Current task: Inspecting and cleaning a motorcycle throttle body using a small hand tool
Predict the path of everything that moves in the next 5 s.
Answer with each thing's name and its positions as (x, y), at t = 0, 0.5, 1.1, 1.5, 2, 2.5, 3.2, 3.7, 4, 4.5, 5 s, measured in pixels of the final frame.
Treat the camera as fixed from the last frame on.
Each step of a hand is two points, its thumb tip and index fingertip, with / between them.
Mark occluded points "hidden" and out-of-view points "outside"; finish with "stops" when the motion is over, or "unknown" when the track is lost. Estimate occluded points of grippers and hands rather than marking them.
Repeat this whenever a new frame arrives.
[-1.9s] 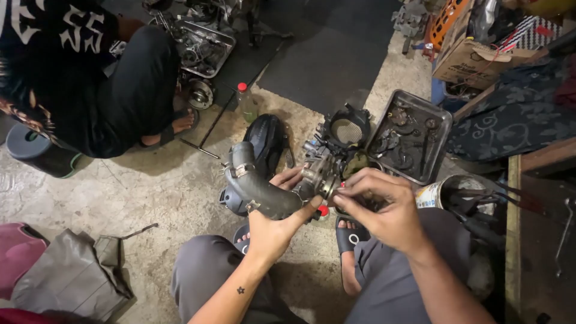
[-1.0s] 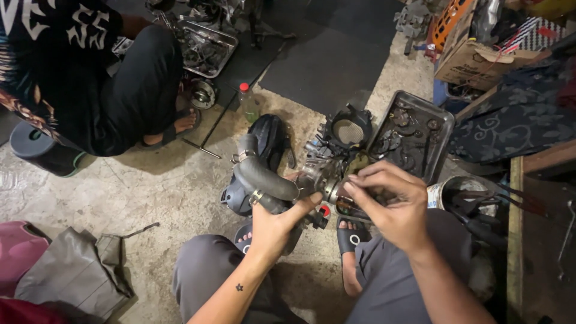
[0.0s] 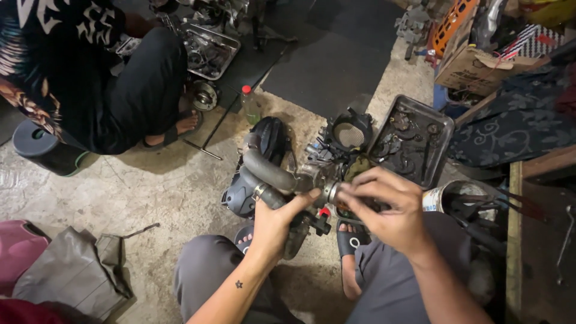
small folded brown sandpaper: (347, 191) (344, 197) (348, 191) (354, 185) (353, 185) (346, 195) (350, 187) (345, 189) (365, 191) (354, 184) (350, 191)
left hand: (320, 192)/(309, 183) (314, 191)/(307, 188) (323, 199)/(311, 188) (322, 197)/(312, 188) (326, 201)/(316, 186) (324, 198)/(314, 181) (324, 201)/(310, 182) (318, 192)/(308, 180) (308, 179)/(300, 179) (279, 164)/(286, 174) (277, 175)/(287, 170)
right hand: (338, 191)/(342, 195) (331, 199)/(333, 202) (342, 197)/(349, 196) (354, 180)/(360, 182) (353, 182)/(357, 188) (340, 192)/(349, 196) (349, 183)/(355, 187) (339, 188)/(343, 192) (363, 193)/(370, 194) (350, 192)/(356, 190) (348, 205)/(356, 207)

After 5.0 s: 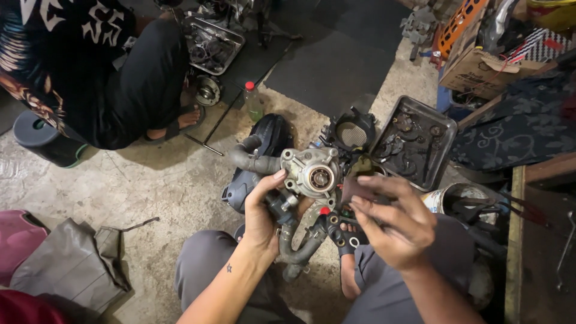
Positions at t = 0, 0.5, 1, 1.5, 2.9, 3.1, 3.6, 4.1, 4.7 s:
metal pump housing with rubber hoses: (309, 180) (316, 186) (320, 187) (330, 194) stops
small folded brown sandpaper: (356, 190) (355, 199) (368, 190) (373, 184) stops
left hand: (282, 172)/(293, 168) (290, 182)/(302, 175) (295, 184)/(304, 179) (315, 179)/(309, 187) (315, 177)/(311, 181) (314, 178)/(312, 182) (311, 186)/(318, 181) stops
right hand: (353, 204)/(362, 206) (354, 209)/(354, 210) (364, 199)/(372, 186) (362, 192)/(378, 170) (365, 184)/(369, 178) (363, 184)/(369, 177) (366, 189)/(371, 179) stops

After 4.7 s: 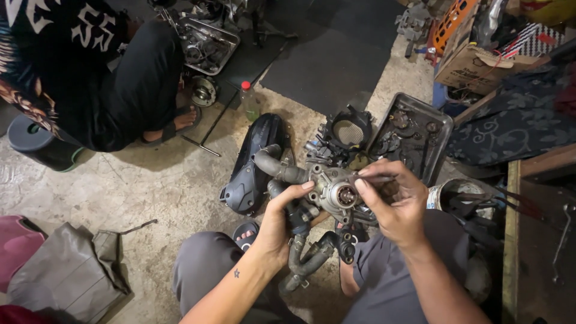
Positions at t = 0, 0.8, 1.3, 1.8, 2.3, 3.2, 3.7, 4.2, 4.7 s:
left hand: (310, 184)/(317, 181) (302, 182)/(309, 177) (306, 177)/(301, 182) (305, 187)/(309, 184) stops
right hand: (359, 187)/(364, 178) (365, 191)/(369, 181) (359, 193)/(365, 188) (365, 194)/(367, 187) stops

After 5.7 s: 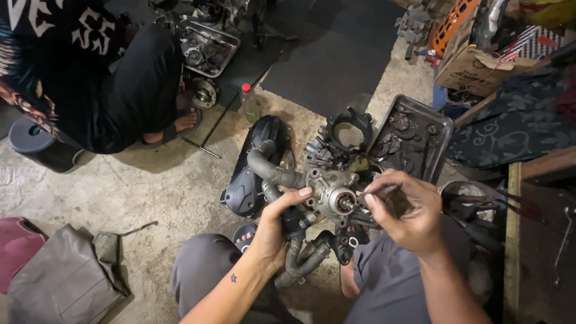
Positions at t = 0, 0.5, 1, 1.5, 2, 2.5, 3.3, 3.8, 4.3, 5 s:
small folded brown sandpaper: (374, 195) (375, 189) (375, 183) (367, 185) (365, 184) (364, 184) (360, 192) (362, 191) (362, 194) (361, 198)
left hand: (307, 191)/(311, 185) (313, 194)/(320, 187) (313, 194)/(320, 183) (317, 193)/(323, 190) (318, 193)/(317, 196) (317, 193)/(323, 190) (318, 193)/(322, 190) (318, 192)/(321, 192) (318, 193)/(318, 195) (319, 193)/(324, 192)
right hand: (367, 197)/(368, 194) (366, 196)/(369, 189) (366, 194)/(364, 186) (361, 192)/(356, 189) (354, 190)/(353, 187) (354, 190)/(352, 187) (353, 195)/(350, 190) (352, 195)/(351, 187) (356, 194)/(353, 189) (358, 194)/(354, 191)

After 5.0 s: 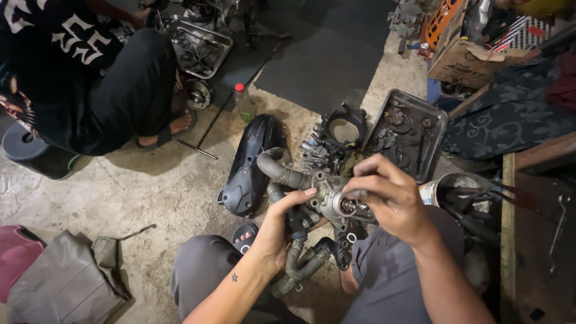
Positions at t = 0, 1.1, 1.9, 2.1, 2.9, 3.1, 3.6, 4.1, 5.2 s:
small folded brown sandpaper: (355, 194) (365, 183) (356, 191) (360, 187) (353, 194) (355, 194) (356, 194) (354, 196) (355, 187)
right hand: (352, 191)/(348, 187) (359, 181)/(356, 176) (346, 194)/(346, 187) (350, 190)/(350, 186) (346, 196)/(346, 190) (345, 196)/(346, 189) (345, 197)/(347, 191) (345, 198)/(344, 192) (350, 189)/(349, 184)

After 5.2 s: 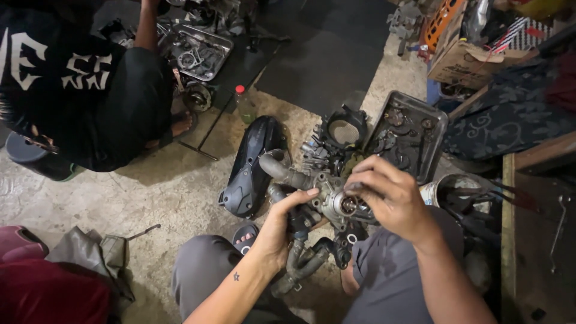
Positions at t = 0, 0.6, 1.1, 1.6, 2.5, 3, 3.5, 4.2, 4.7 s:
metal pump housing with rubber hoses: (331, 199) (326, 195) (312, 186) (325, 195) (329, 197) (329, 198) (326, 193) (287, 165) (282, 157)
small folded brown sandpaper: (355, 187) (370, 177) (368, 185) (358, 187) (358, 189) (358, 190) (368, 172) hidden hidden
left hand: (316, 192)/(321, 191) (309, 189)/(315, 184) (291, 174)/(292, 180) (311, 180)/(304, 187) (311, 191)/(312, 190) (311, 192)/(311, 191) (312, 177)/(307, 186) (262, 166)/(269, 165) (251, 159)/(276, 149)
right hand: (350, 189)/(348, 184) (367, 176)/(366, 170) (358, 186)/(355, 180) (351, 185)/(348, 184) (353, 188)/(352, 181) (353, 188)/(350, 182) (365, 166)/(358, 167) (312, 181)/(313, 183) (312, 150)/(306, 165)

